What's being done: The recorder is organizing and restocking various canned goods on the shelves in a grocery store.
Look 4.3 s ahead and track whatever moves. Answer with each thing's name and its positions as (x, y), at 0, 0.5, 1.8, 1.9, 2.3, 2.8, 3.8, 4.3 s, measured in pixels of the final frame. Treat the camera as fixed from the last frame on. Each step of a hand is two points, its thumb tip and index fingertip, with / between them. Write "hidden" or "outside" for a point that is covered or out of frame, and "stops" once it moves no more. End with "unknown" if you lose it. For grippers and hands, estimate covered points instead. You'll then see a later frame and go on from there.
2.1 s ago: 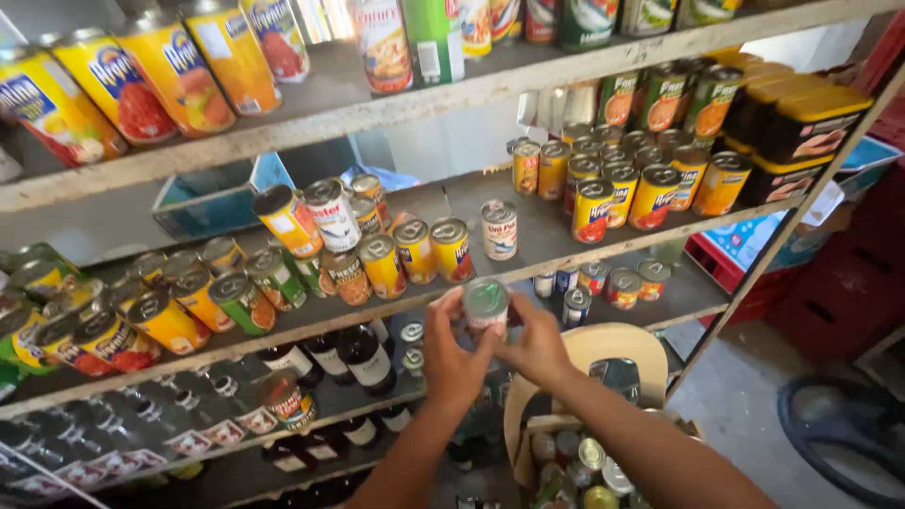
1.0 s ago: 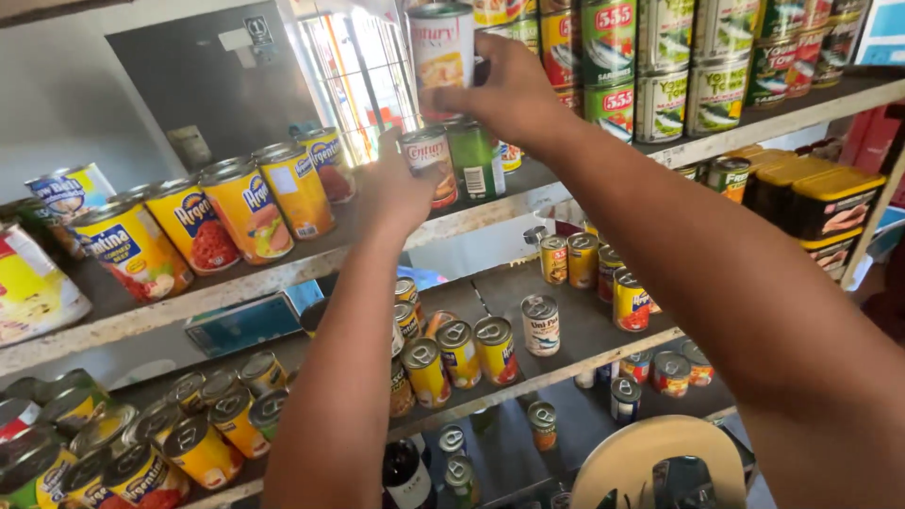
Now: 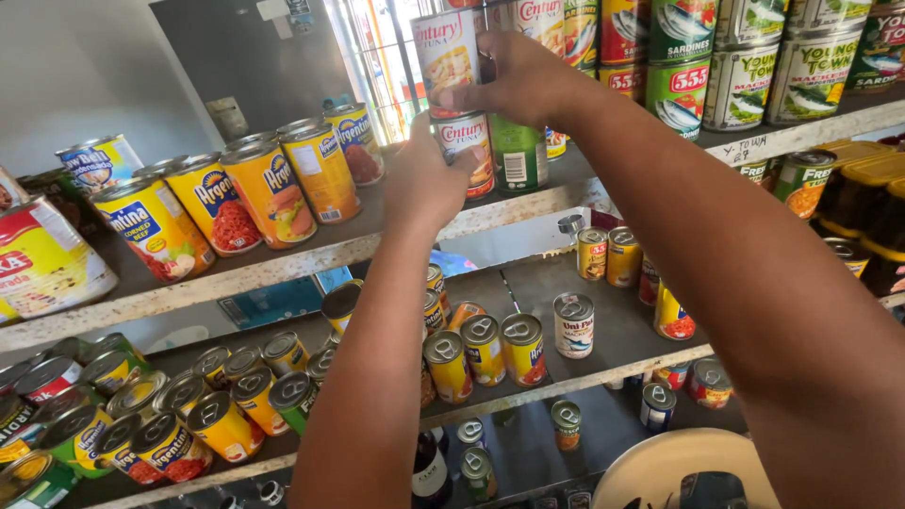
white Century Tuna can: (448, 62) (451, 83) stops
green 555 sardines can: (519, 153) (514, 137) (519, 131) (518, 132) (539, 127) (698, 93) (733, 89) (737, 85)
left hand: (480, 153)/(438, 117) (480, 150)/(438, 122) (482, 161)/(436, 119) (482, 160)/(434, 119) (483, 158)/(438, 124) (485, 163)/(430, 120) (693, 109)/(649, 72) (688, 114)/(649, 75)
right hand: (444, 104)/(450, 74) (502, 145)/(536, 51) (511, 153)/(538, 102) (511, 146)/(539, 90) (526, 134)/(560, 83) (702, 77)/(729, 42) (729, 95)/(781, 39) (727, 102)/(781, 49)

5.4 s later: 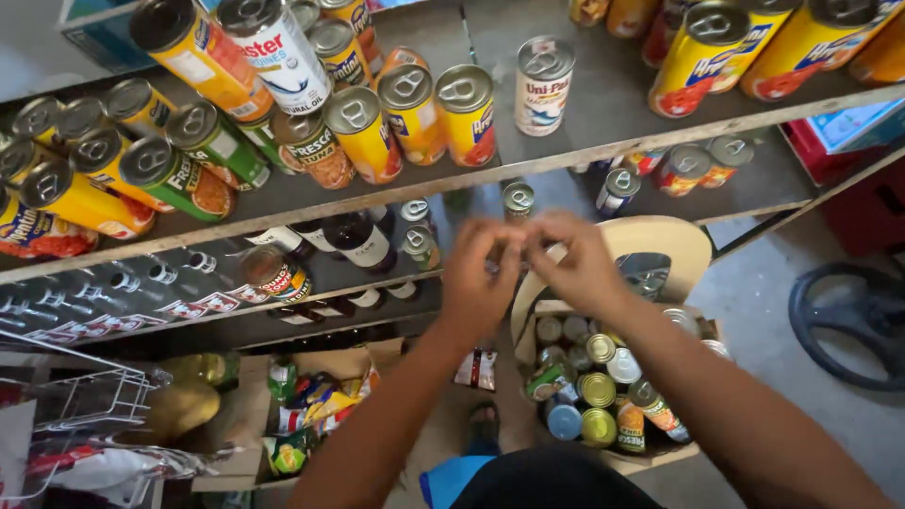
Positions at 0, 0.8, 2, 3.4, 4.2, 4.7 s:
dark green Young's Town sardines can: hidden hidden hidden (567, 184) outside hidden
left hand: (516, 243)/(516, 238) (426, 265)/(394, 245) (488, 235)/(469, 208) (567, 212)/(591, 182) unknown
right hand: (524, 249)/(522, 243) (480, 295)/(478, 286) (506, 225)/(514, 196) (553, 225)/(595, 182) outside unknown

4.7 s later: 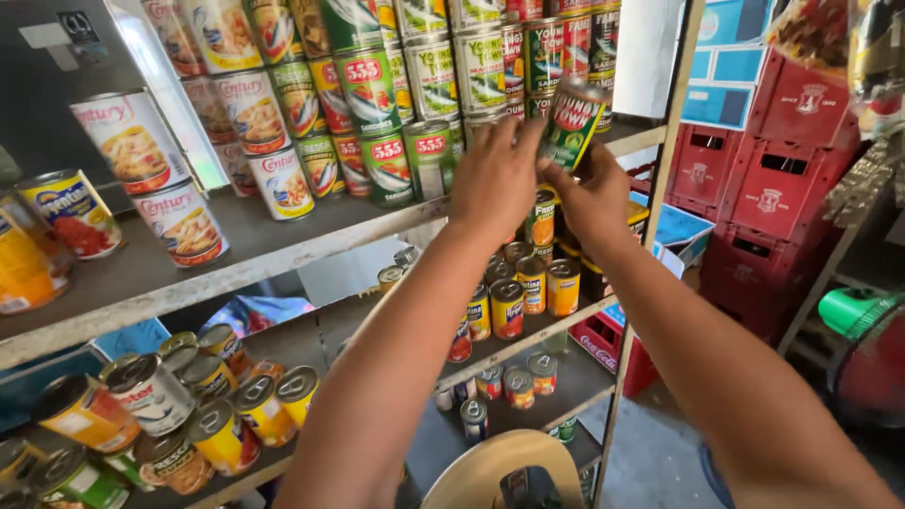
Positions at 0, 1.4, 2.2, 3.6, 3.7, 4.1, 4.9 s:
dark green Young's Town sardines can: (573, 126) outside outside outside outside outside outside
left hand: (532, 158)/(538, 116) (570, 127)/(565, 78) (586, 129)/(576, 104) (585, 124)/(573, 85) (586, 125)/(574, 89) (588, 124)/(576, 76) (594, 101)/(579, 64)
right hand: (542, 165)/(559, 147) (525, 11)/outside (537, 2)/outside (535, 5)/outside (535, 4)/outside (532, 10)/(565, 0) (592, 20)/(609, 1)

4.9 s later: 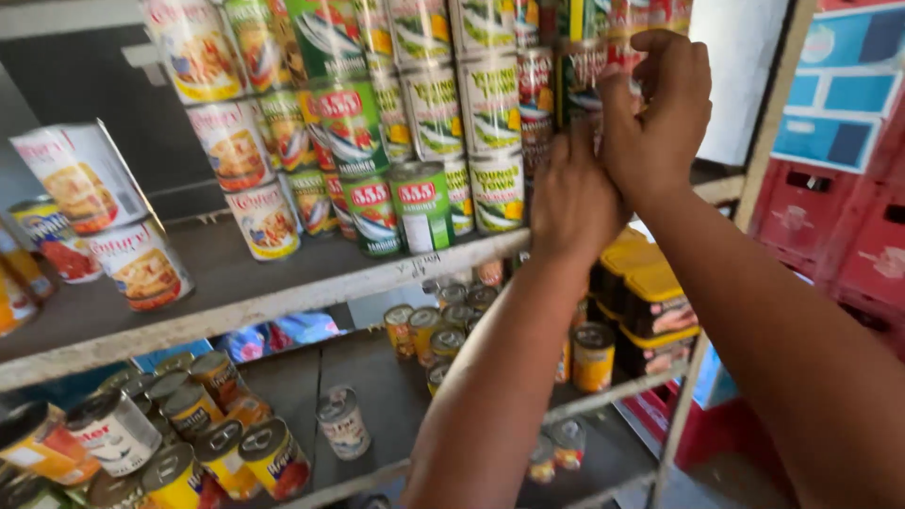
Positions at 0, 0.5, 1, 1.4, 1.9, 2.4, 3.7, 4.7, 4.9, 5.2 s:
white Uni-Pak mackerel can: (342, 423) (342, 423) (342, 423) (342, 423) (342, 423) (342, 423) (342, 423) (342, 423) (342, 423) (312, 444)
left hand: (622, 170)/(605, 127) (604, 365)/(608, 341) outside outside outside outside outside outside outside/(235, 504) outside/(252, 483)
right hand: (617, 81)/(637, 59) (608, 345)/(616, 337) outside outside outside outside outside outside (306, 488)/(320, 439) (324, 457)/(363, 406)

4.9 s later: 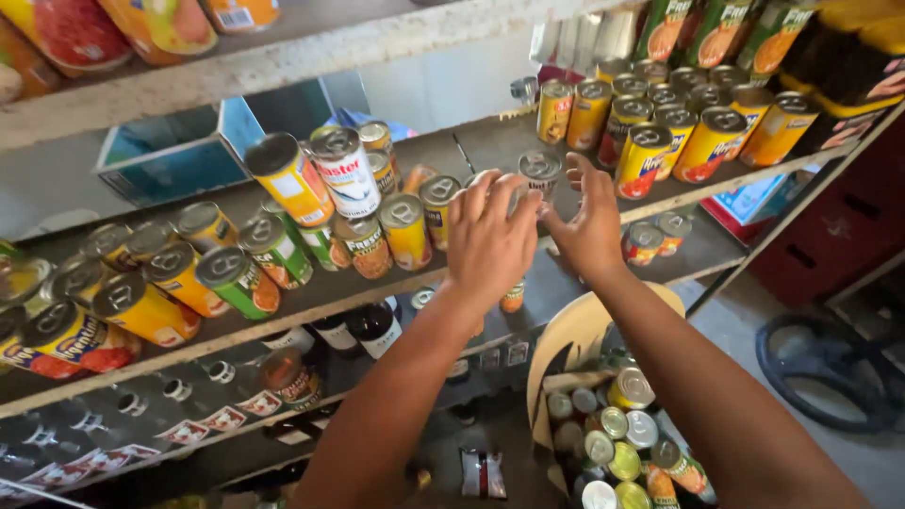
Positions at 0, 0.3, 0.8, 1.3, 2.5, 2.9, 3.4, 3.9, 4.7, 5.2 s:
white Uni-Pak mackerel can: (537, 180) (538, 171) (548, 151) outside outside outside outside outside outside outside
left hand: (531, 216)/(535, 194) (520, 212)/(526, 185) (537, 155)/(554, 113) outside outside outside outside outside outside outside
right hand: (544, 206)/(569, 154) (525, 194)/(561, 145) (536, 183)/(558, 130) outside outside outside outside outside outside outside

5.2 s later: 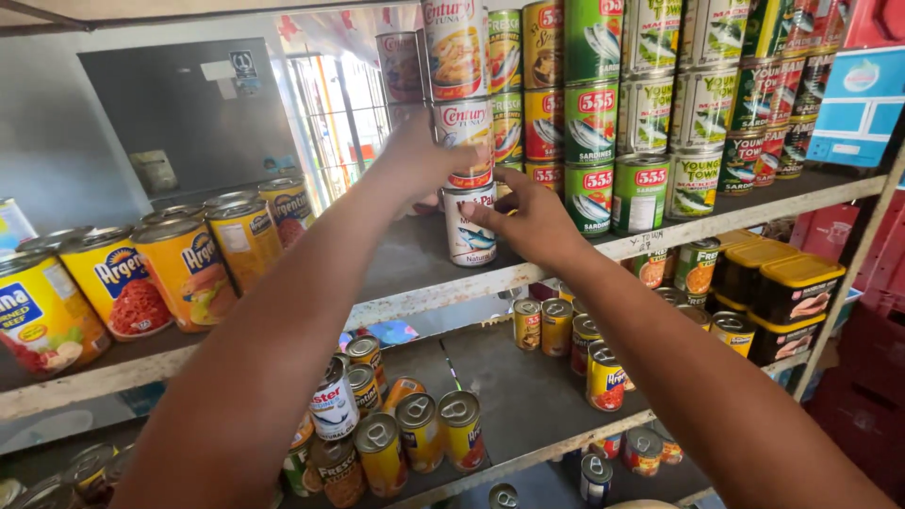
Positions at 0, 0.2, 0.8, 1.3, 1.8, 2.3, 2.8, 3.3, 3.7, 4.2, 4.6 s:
white Century Tuna can: (455, 49) (455, 49) (476, 51) (452, 52) (396, 57) (393, 60) (392, 60) (402, 59) stops
white Century Tuna can: (464, 143) (463, 142) (482, 138) (462, 144) (410, 147) (407, 142) (406, 144) (413, 137) stops
white Uni-Pak mackerel can: (471, 223) (470, 224) (487, 222) (466, 224) (420, 225) (413, 218) (411, 218) (412, 206) (415, 192) (422, 190) (423, 190)
left hand: (484, 153)/(461, 131) (471, 205)/(452, 181) (487, 203)/(470, 185) (466, 205)/(452, 196) (417, 205)/(401, 196) (408, 198)/(397, 187) (396, 201)/(399, 180) (405, 197)/(398, 173) (416, 189)/(394, 169) (420, 185)/(393, 169) (422, 183)/(393, 167)
right hand: (463, 211)/(479, 176) (464, 218)/(481, 178) (486, 219)/(504, 177) (463, 223)/(471, 180) (417, 220)/(428, 188) (405, 211)/(436, 193) (424, 219)/(415, 208) (418, 211)/(417, 210) (417, 225)/(417, 221) (426, 230)/(421, 230) (430, 237)/(429, 236)

